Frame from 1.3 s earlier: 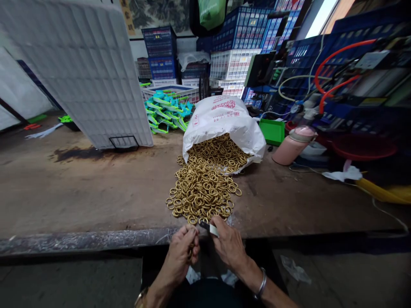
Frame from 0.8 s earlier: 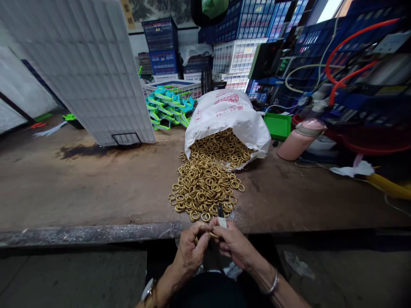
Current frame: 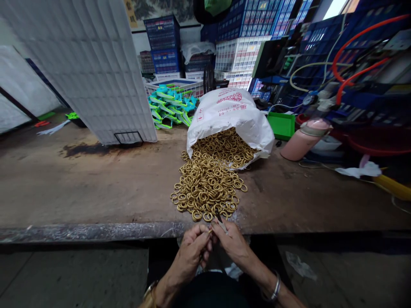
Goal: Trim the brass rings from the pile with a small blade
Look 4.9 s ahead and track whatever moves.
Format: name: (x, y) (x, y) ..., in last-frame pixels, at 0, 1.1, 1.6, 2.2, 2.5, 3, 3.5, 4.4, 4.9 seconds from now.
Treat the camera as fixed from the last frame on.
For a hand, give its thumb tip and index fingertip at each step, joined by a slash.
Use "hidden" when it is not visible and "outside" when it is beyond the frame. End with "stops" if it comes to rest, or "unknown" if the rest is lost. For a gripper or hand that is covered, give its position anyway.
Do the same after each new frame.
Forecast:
small blade with white handle: (223, 224) (221, 223) (208, 222) (221, 219) (222, 217) (222, 222) (217, 230) (224, 221) (212, 219)
bunch of brass rings: hidden (197, 253) (186, 243) hidden hidden hidden (201, 249) (196, 269) hidden
brass ring: hidden hidden hidden (208, 217) (208, 220) (208, 224) (207, 227) (206, 256) hidden
left hand: (209, 232)/(211, 238) (201, 231)/(203, 241) (188, 223)/(191, 230) (203, 216)/(204, 216) (205, 220)/(207, 225) (209, 226)/(210, 237) (204, 225)/(206, 234) (204, 245)/(204, 257) unknown
right hand: (213, 221)/(213, 233) (225, 227)/(219, 226) (219, 226)/(209, 221) (210, 217)/(211, 224) (212, 217)/(213, 227) (211, 222)/(213, 227) (216, 230)/(212, 233) (228, 224)/(224, 223) (217, 221)/(216, 219)

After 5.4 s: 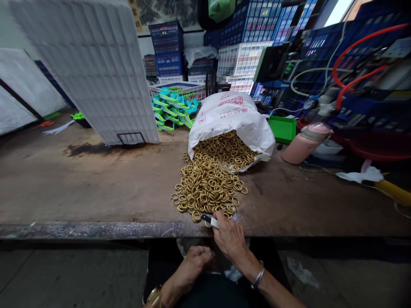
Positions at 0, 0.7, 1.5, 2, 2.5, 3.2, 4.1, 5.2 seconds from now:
small blade with white handle: (211, 221) (216, 227) (222, 224) (227, 225) (219, 238) (226, 217) (229, 219) (230, 224)
brass ring: (208, 223) (209, 227) (217, 228) (221, 227) (221, 238) (191, 259) hidden hidden
right hand: (217, 223)/(215, 220) (217, 228)/(214, 225) (215, 223)/(216, 230) (221, 225)/(219, 231) (228, 237)/(221, 237) (229, 218)/(226, 216) (218, 225)/(223, 231) (221, 223)/(221, 233)

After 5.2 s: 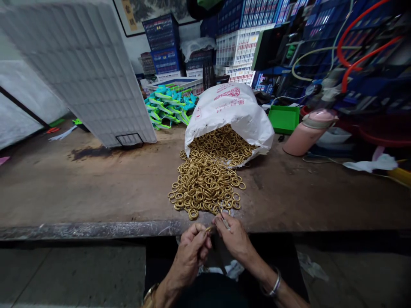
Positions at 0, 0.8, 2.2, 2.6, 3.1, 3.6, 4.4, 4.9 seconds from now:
small blade with white handle: (224, 221) (219, 225) (223, 214) (218, 218) (211, 228) (226, 217) (235, 212) (216, 215)
brass ring: (209, 228) (210, 243) hidden hidden hidden hidden hidden hidden
brass ring: hidden hidden (211, 228) (206, 226) (202, 226) (208, 238) hidden hidden
brass ring: hidden hidden hidden hidden hidden hidden (224, 214) (203, 226)
left hand: (204, 229)/(206, 238) (206, 240)/(206, 251) (208, 229)/(211, 232) (207, 225)/(209, 235) (201, 223)/(202, 231) (204, 237)/(206, 251) (200, 225)/(202, 226) (202, 227)/(206, 233)
right hand: (215, 220)/(216, 230) (226, 228)/(220, 228) (211, 220)/(212, 224) (207, 219)/(211, 229) (214, 231)/(207, 232) (232, 221)/(225, 217) (227, 210)/(228, 214) (205, 218)/(209, 228)

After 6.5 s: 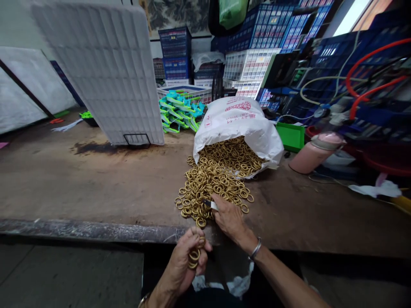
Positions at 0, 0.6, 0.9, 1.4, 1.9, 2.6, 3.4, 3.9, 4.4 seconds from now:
small blade with white handle: (212, 204) (224, 205) (230, 206) (225, 209) (222, 211) (216, 221) (216, 215) (217, 221) (211, 222)
bunch of brass rings: (195, 254) (198, 246) hidden hidden hidden hidden (197, 241) (194, 245) (192, 247)
left hand: (201, 235)/(203, 237) (202, 224)/(203, 232) (210, 214)/(208, 215) (211, 215)/(211, 223) (211, 215)/(210, 222) (212, 218)/(208, 225) (199, 214)/(203, 225) (199, 223)/(198, 226) (200, 223)/(200, 228)
right hand: (219, 210)/(211, 199) (218, 203)/(219, 208) (219, 208)/(221, 211) (215, 209)/(216, 210) (213, 209)/(216, 217) (223, 226)/(215, 223) (205, 215)/(205, 228) (208, 217)/(210, 225) (208, 223)/(206, 226)

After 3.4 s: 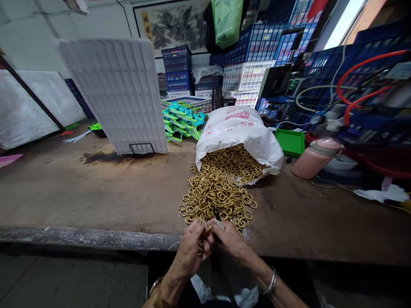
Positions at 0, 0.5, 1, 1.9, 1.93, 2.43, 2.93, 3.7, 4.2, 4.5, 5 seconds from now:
small blade with white handle: (219, 221) (221, 227) (214, 228) (224, 225) (224, 226) (225, 228) (215, 239) (219, 229) (223, 209) (222, 207) (234, 206)
bunch of brass rings: (201, 246) (198, 251) (197, 254) (203, 261) (203, 261) (203, 263) (199, 259) (200, 266) hidden hidden hidden
left hand: (203, 219)/(206, 230) (203, 229)/(202, 232) (204, 229)/(204, 234) (210, 237)/(212, 236) (211, 237)/(212, 237) (210, 239)/(210, 247) (204, 233)/(207, 238) (206, 240)/(207, 247) unknown
right hand: (208, 221)/(209, 234) (211, 223)/(214, 232) (211, 229)/(210, 232) (212, 224)/(210, 229) (212, 225)/(210, 229) (213, 227)/(211, 232) (218, 240)/(211, 239) (228, 233)/(221, 233) (228, 211)/(223, 206) (228, 210)/(224, 209) (234, 207)/(229, 205)

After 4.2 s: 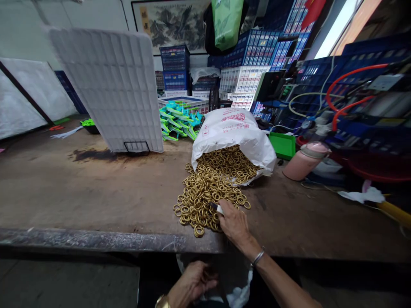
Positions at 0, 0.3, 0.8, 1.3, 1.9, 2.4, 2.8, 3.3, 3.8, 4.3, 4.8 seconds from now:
small blade with white handle: (218, 209) (217, 207) (229, 206) (231, 203) (228, 216) (227, 222) (218, 226) (232, 205) (222, 206) (228, 211) (224, 214)
brass ring: hidden hidden hidden (223, 208) (217, 218) (215, 221) (213, 223) (208, 227) (204, 237) hidden hidden
right hand: (222, 211)/(217, 206) (222, 210)/(219, 209) (228, 207)/(224, 205) (224, 207)/(225, 211) (218, 214)/(222, 223) (222, 221)/(221, 228) (227, 235)/(218, 234) (234, 208)/(229, 207) (229, 209)/(225, 208) (219, 212)/(219, 216) (215, 215)/(217, 219)

